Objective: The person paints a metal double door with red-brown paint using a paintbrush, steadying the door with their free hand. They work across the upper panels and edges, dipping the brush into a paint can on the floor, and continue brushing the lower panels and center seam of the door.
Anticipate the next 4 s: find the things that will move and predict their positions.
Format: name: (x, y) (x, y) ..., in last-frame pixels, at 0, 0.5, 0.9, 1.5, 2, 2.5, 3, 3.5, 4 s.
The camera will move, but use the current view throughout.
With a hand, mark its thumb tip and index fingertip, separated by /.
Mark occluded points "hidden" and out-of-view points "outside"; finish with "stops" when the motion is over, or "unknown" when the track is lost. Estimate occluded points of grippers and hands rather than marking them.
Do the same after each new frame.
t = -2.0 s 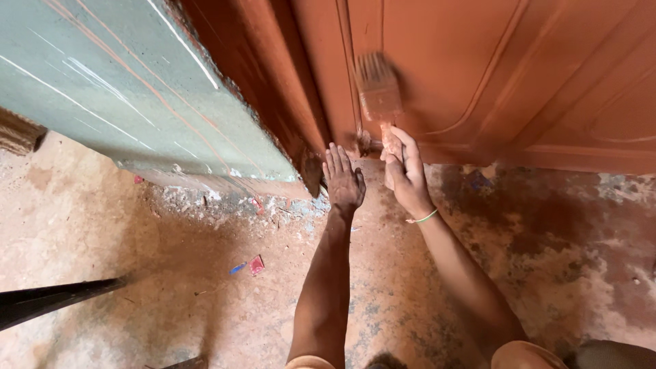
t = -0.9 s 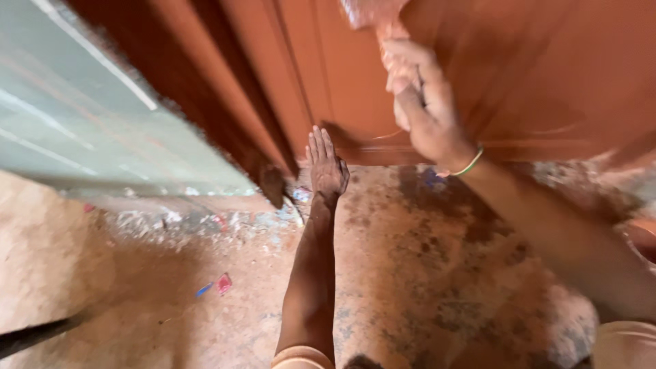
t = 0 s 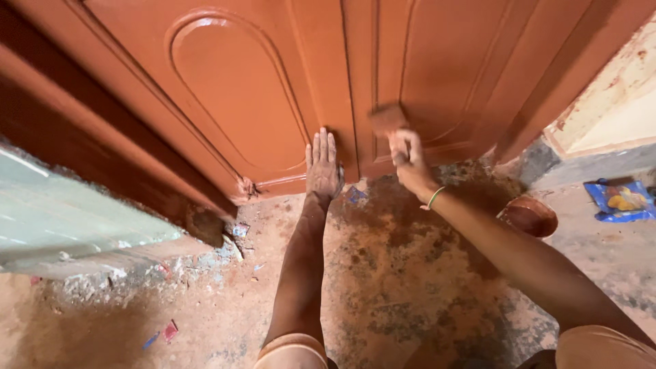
wide paintbrush coated in red-brown paint: (391, 124) (423, 93) (447, 145) (374, 137) (372, 111) (360, 166) (428, 187) (343, 199) (397, 179)
left hand: (342, 160)/(329, 123) (352, 164)/(337, 130) (352, 167)/(333, 136) (338, 166)/(320, 138) (333, 167)/(316, 135) (333, 172)/(317, 141) (322, 179)/(305, 151) (314, 187)/(296, 161) (317, 185)/(298, 160)
right hand: (391, 156)/(396, 140) (428, 134)/(437, 110) (432, 156)/(437, 135) (390, 167)/(392, 142) (374, 159)/(379, 135) (372, 187)/(372, 165) (400, 205)/(396, 192) (362, 214)/(351, 188) (386, 206)/(390, 192)

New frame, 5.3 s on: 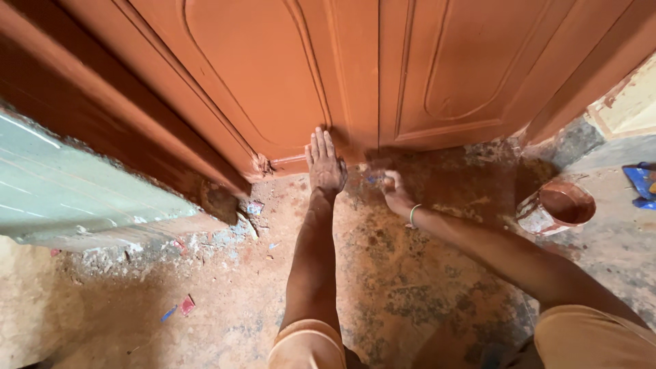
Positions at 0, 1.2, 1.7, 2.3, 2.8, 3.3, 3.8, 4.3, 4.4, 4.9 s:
wide paintbrush coated in red-brown paint: (380, 167) (376, 110) (375, 142) (369, 76) (374, 144) (370, 108) (374, 120) (374, 135) (375, 160) (390, 56)
right hand: (384, 166)/(381, 147) (374, 151)/(368, 142) (380, 162)/(378, 145) (371, 149)/(370, 131) (371, 163)/(369, 147) (374, 159)/(373, 139) (373, 154)/(370, 141) (376, 160)/(377, 142) (374, 164)/(375, 148) (394, 140)/(397, 117)

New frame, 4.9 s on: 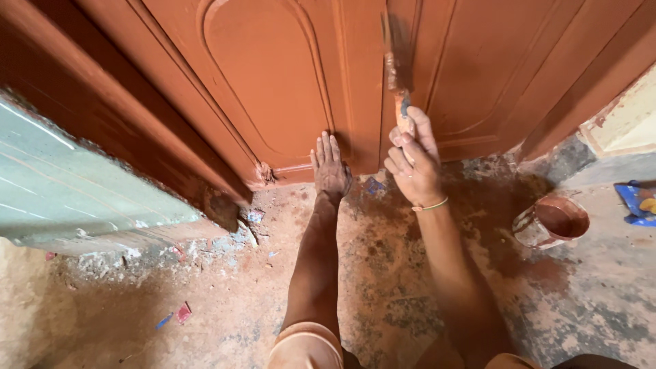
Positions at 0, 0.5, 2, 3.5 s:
wide paintbrush coated in red-brown paint: (395, 74) (382, 152) (448, 112) (375, 174)
right hand: (396, 153)/(400, 131) (392, 157)/(394, 144) (419, 144)/(437, 120) (371, 184)/(370, 173)

